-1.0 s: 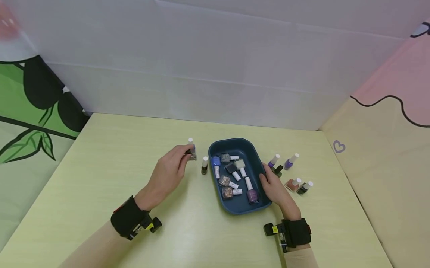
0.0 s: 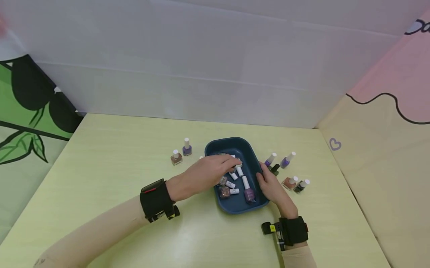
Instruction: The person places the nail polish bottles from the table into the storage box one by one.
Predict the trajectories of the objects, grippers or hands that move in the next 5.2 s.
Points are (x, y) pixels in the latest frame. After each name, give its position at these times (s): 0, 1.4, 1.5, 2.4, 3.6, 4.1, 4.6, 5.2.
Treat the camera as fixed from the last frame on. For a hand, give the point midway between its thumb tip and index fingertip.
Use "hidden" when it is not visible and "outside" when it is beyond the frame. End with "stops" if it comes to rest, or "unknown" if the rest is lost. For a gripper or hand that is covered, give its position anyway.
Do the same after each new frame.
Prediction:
left hand: (229, 168) (241, 204) (241, 204) (241, 204) (212, 155) (204, 153) (202, 156) (200, 160)
right hand: (249, 165) (249, 165) (249, 165) (249, 165) (252, 165) (253, 174) stops

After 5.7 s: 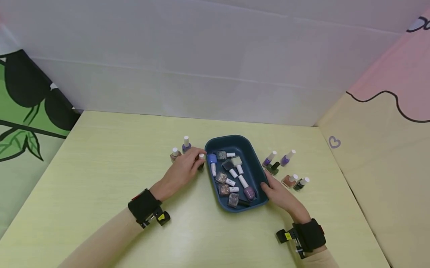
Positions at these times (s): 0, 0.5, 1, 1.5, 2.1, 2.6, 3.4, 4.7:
dark brown nail polish with white cap: (201, 162) (200, 154) (213, 138) (227, 130) hidden hidden hidden (238, 155)
left hand: (199, 157) (198, 150) (211, 140) (225, 131) (239, 144) (238, 158) (238, 162) (225, 141)

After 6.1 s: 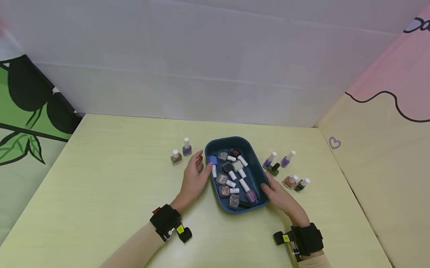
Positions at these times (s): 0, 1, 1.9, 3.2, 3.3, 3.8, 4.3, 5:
rosy brown nail polish with white cap: (290, 182) (290, 182) hidden (290, 182) (289, 182) (293, 173) (285, 158) (257, 141)
right hand: (253, 176) (254, 176) (273, 172) (287, 176) (287, 176) (292, 168) (285, 152) (255, 134)

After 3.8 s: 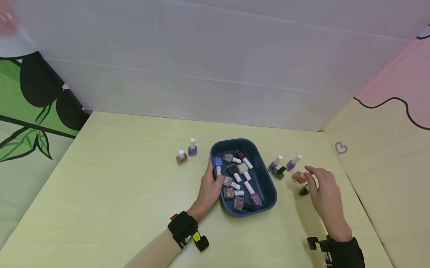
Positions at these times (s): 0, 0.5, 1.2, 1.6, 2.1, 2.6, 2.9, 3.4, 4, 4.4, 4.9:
rosy brown nail polish with white cap: (299, 177) (292, 162) (264, 144) (246, 144) (230, 157) (225, 168) stops
right hand: (298, 172) (292, 156) (262, 136) (242, 136) (223, 148) (216, 157) (217, 160) (216, 160) (217, 159) (224, 155) (251, 151)

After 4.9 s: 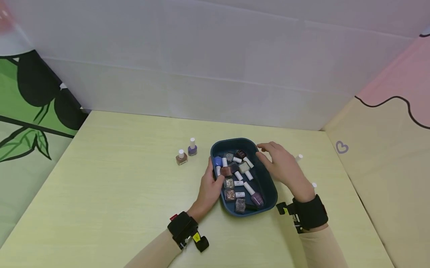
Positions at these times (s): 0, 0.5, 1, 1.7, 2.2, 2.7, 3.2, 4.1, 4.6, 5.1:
black nail polish with white cap: (314, 185) (314, 185) (314, 185) (305, 190) (306, 188) (309, 178) (299, 164) (266, 145) (251, 148) (238, 155)
right hand: (251, 151) (285, 163) (297, 179) (299, 184) (301, 182) (307, 173) (297, 159) (262, 140) (243, 141) (231, 148)

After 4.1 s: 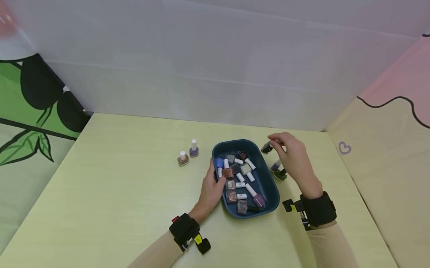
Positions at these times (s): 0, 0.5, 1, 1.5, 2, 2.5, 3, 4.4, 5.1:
black nail polish with white cap: (268, 147) (252, 149) (240, 157) (235, 164) hidden hidden hidden (238, 164) (238, 164)
left hand: (213, 164) (213, 164) (213, 164) (213, 163) (213, 164) (213, 164) (214, 163) (217, 174) (217, 174)
right hand: (263, 141) (245, 142) (232, 150) (225, 155) (220, 157) (220, 161) (221, 162) (265, 163) (277, 172)

